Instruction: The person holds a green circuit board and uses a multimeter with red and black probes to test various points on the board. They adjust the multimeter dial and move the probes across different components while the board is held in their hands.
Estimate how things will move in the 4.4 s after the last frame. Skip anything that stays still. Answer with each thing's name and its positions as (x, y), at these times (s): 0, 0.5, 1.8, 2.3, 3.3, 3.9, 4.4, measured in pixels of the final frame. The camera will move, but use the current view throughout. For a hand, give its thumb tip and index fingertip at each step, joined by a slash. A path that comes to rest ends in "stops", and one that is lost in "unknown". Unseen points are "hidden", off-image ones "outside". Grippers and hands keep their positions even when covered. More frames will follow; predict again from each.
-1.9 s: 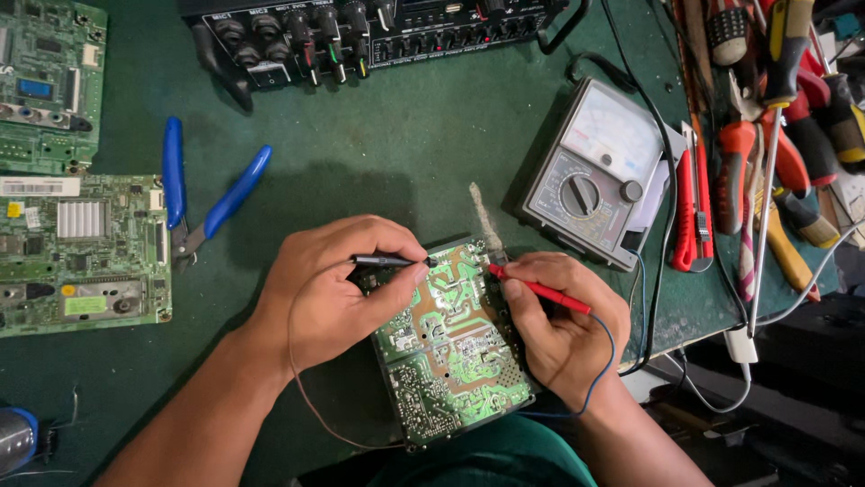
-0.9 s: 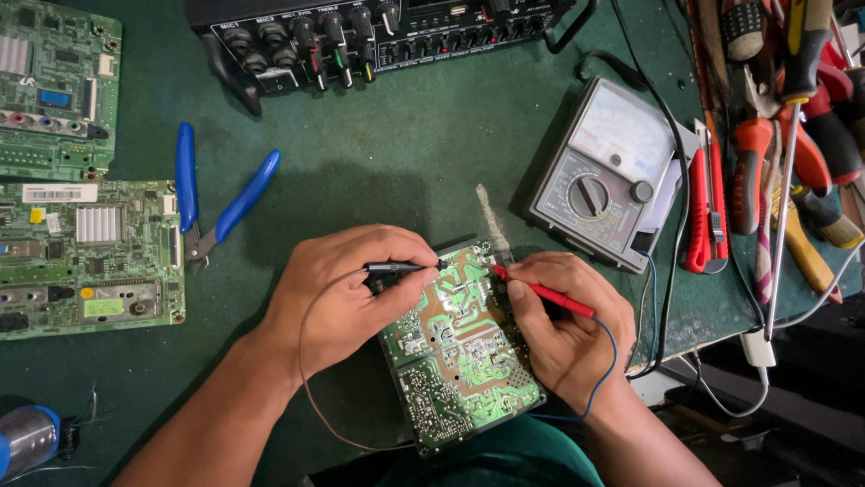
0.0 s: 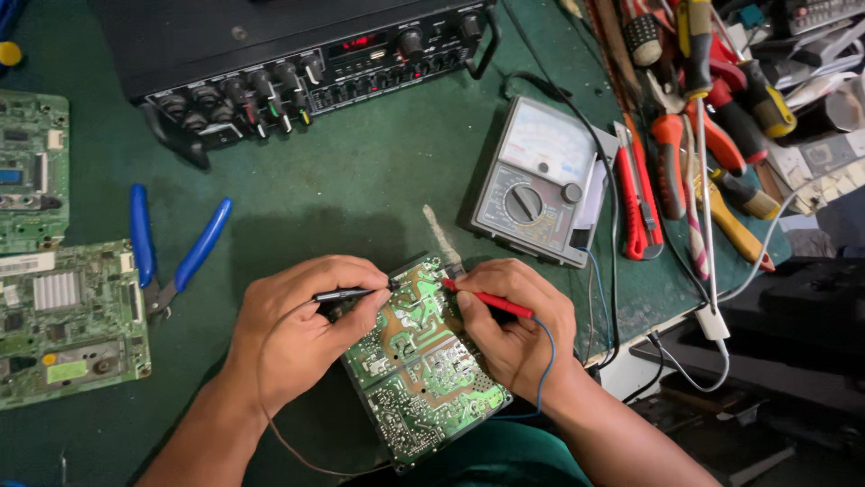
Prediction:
green and copper circuit board: (420, 361) (420, 361) (420, 361) (420, 361) (412, 349) (461, 260) (466, 272)
black multimeter probe: (347, 294) (346, 293) (336, 298) (331, 292) (270, 281) (271, 254) (278, 258)
red multimeter probe: (493, 300) (493, 301) (503, 304) (505, 300) (550, 373) (640, 322) (656, 327)
left hand: (384, 296)/(381, 290) (382, 295)/(381, 289) (368, 312)/(364, 301) (363, 305)/(364, 293) (306, 312)/(327, 264) (324, 258)/(322, 239) (328, 257)/(325, 240)
right hand: (464, 290)/(460, 292) (465, 292)/(461, 290) (489, 300)/(483, 292) (491, 298)/(481, 289) (505, 408)/(529, 389) (598, 292)/(607, 287) (614, 299)/(623, 297)

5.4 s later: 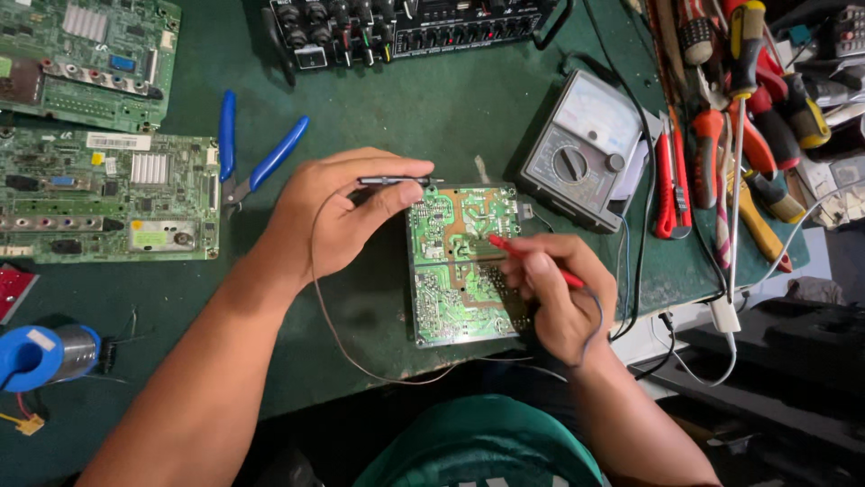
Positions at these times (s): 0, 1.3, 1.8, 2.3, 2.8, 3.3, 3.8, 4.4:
black multimeter probe: (389, 180) (401, 232) (398, 232) (401, 231) (403, 229) (410, 228) stops
red multimeter probe: (538, 262) (515, 272) (519, 271) (521, 270) (518, 272) (505, 275) stops
left hand: (416, 194)/(431, 176) (423, 247)/(433, 238) (426, 247)/(432, 239) (428, 247)/(432, 239) (428, 242)/(436, 236) stops
right hand: (536, 261)/(525, 245) (499, 266)/(489, 262) (506, 262)/(492, 258) (506, 264)/(490, 258) (503, 266)/(490, 264) (491, 270)/(479, 266) stops

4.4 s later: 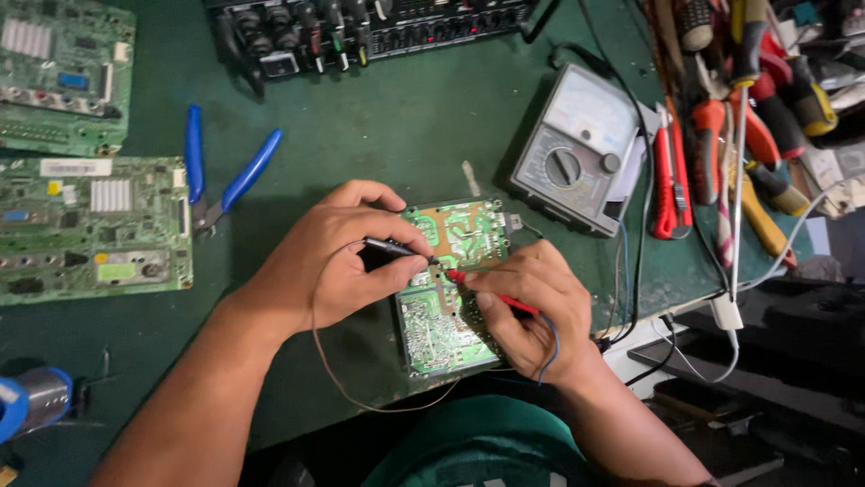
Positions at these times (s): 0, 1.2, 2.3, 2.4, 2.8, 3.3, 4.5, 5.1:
black multimeter probe: (393, 249) (391, 252) (392, 253) (393, 252) (392, 252) (408, 250) (333, 200) (297, 193)
red multimeter probe: (497, 296) (500, 295) (501, 296) (503, 294) (498, 292) (514, 288) (430, 268) (404, 245)
gray analog multimeter: (580, 149) (580, 149) (580, 149) (580, 149) (580, 149) (580, 149) (580, 149) (563, 140)
left hand: (417, 265)/(425, 257) (418, 269)/(425, 258) (419, 269)/(425, 259) (418, 268)/(425, 259) (419, 268)/(425, 259) (441, 261)/(447, 250) (392, 219)/(374, 205) (363, 199)/(338, 186)
right hand: (482, 291)/(469, 286) (488, 292)/(472, 285) (488, 291)/(473, 285) (489, 291)/(474, 284) (485, 291)/(472, 282) (503, 289)/(487, 275) (592, 244)/(618, 208) (623, 226)/(637, 164)

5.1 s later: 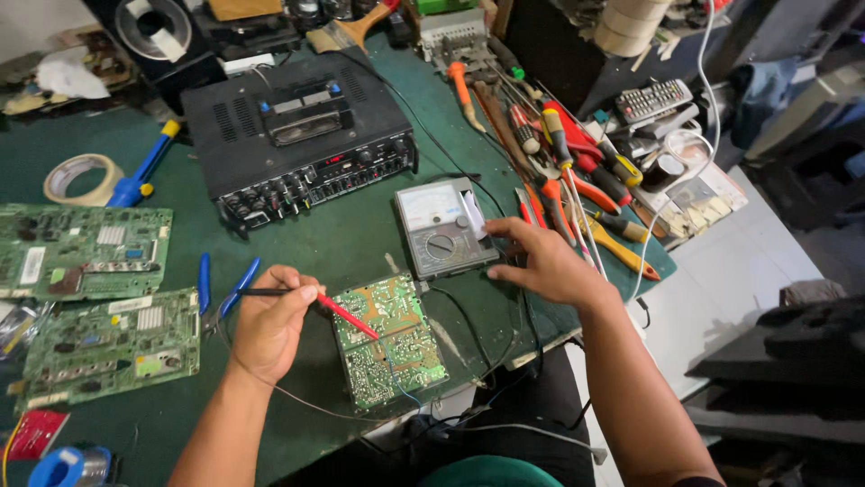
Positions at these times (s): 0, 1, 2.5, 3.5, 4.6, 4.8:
black multimeter probe: (268, 292) (264, 295) (262, 289) (414, 414) hidden hidden
red multimeter probe: (347, 317) (342, 325) (333, 320) (456, 327) (429, 354) (421, 363)
left hand: (313, 289)/(295, 284) (310, 295)/(291, 289) (300, 291)/(286, 283) (442, 374)/(439, 370) (406, 343)/(412, 335) (387, 337)/(394, 332)
right hand: (490, 272)/(485, 231) (461, 225)/(466, 218) (461, 220)/(467, 209) (440, 350)/(431, 348) (435, 370)/(428, 345) (455, 304)/(453, 288)

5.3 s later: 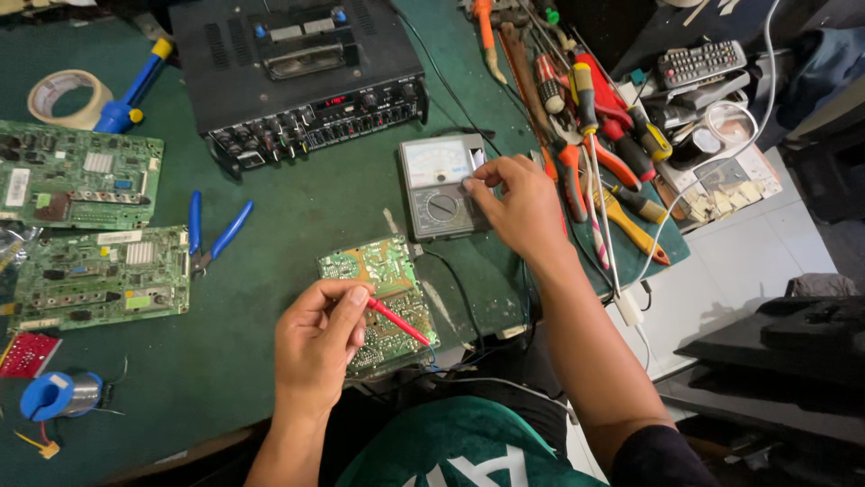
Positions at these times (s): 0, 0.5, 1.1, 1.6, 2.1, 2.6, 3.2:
red multimeter probe: (397, 321) (400, 318) (402, 316) (402, 318) (403, 318) (402, 322) (420, 327)
left hand: (359, 296)/(372, 291) (363, 292)/(376, 289) (364, 290)/(376, 290) (365, 291)/(377, 291) (365, 292)/(376, 291) (362, 291)/(375, 293) (378, 291)/(388, 296)
right hand: (471, 183)/(479, 182) (466, 185)/(475, 182) (470, 186)/(470, 178) (471, 188)/(470, 179) (469, 188)/(471, 179) (470, 190)/(474, 168) (418, 333)/(400, 316)

